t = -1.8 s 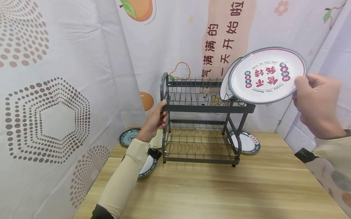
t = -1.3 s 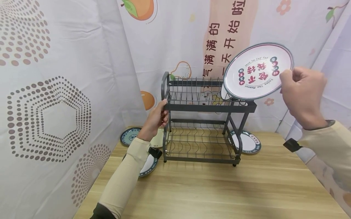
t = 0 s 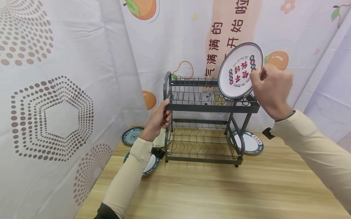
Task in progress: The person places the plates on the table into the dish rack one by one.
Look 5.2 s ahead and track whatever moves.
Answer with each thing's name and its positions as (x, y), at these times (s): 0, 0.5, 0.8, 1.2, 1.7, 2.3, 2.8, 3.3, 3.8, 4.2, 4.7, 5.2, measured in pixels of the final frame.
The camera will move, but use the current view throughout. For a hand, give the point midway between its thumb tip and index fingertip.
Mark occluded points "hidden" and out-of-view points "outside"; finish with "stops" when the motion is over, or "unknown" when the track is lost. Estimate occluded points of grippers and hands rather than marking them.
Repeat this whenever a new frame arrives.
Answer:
white plate with red Chinese characters: (241, 71) (231, 72) (227, 76) (226, 76) (225, 76) (229, 77) stops
right hand: (260, 72) (246, 75) (240, 77) (238, 78) (237, 79) (239, 84) (241, 89) (260, 97) (267, 108) (274, 113) (277, 119) (276, 126)

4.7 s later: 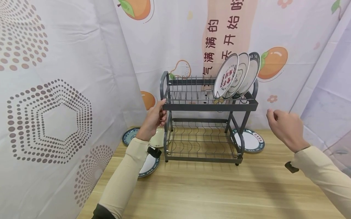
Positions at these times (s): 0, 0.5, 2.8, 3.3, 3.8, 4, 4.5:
right hand: (276, 117) (276, 124) (264, 154) (262, 154) (260, 153) (261, 152) (267, 151)

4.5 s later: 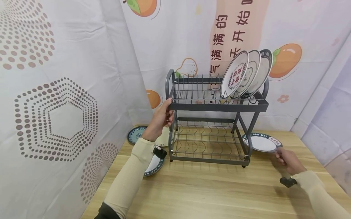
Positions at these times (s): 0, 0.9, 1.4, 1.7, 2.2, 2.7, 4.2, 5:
white plate with teal lettered rim: (263, 143) (272, 143) (277, 142) (277, 142) (280, 141) (283, 139) (291, 131) (298, 128)
right hand: (276, 153) (287, 154) (291, 155) (293, 155) (297, 155) (302, 155) (315, 149) (323, 146)

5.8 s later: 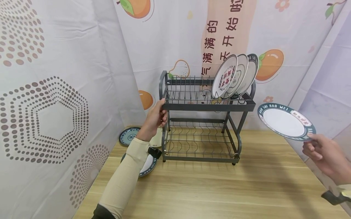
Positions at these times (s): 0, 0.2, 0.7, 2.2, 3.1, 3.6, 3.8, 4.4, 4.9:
white plate with teal lettered rim: (286, 122) (287, 121) (289, 120) (290, 109) (297, 98) (289, 94) (286, 92) (276, 84) (271, 77)
right hand: (308, 137) (310, 136) (312, 134) (315, 123) (322, 114) (317, 108) (314, 103) (302, 97) (298, 90)

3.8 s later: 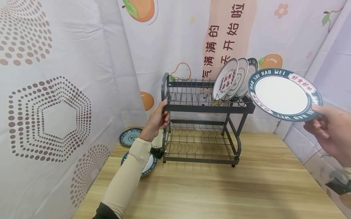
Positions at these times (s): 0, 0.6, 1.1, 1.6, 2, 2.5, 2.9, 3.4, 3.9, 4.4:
white plate with teal lettered rim: (285, 95) (275, 87) (271, 80) (258, 76) (250, 71) (242, 69) (234, 69) (228, 70) (219, 75) (215, 78)
right hand: (311, 106) (300, 100) (296, 93) (289, 87) (275, 79) (264, 77) (256, 75) (247, 75) (234, 79) (226, 80)

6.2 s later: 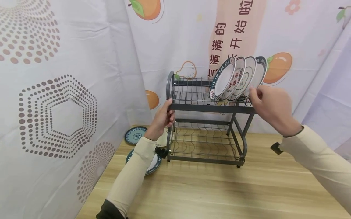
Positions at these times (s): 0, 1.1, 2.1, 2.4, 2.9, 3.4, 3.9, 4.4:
left hand: (169, 107) (170, 107) (158, 126) (147, 139) (131, 155) (126, 163) (125, 167) (126, 168)
right hand: (258, 95) (263, 111) stops

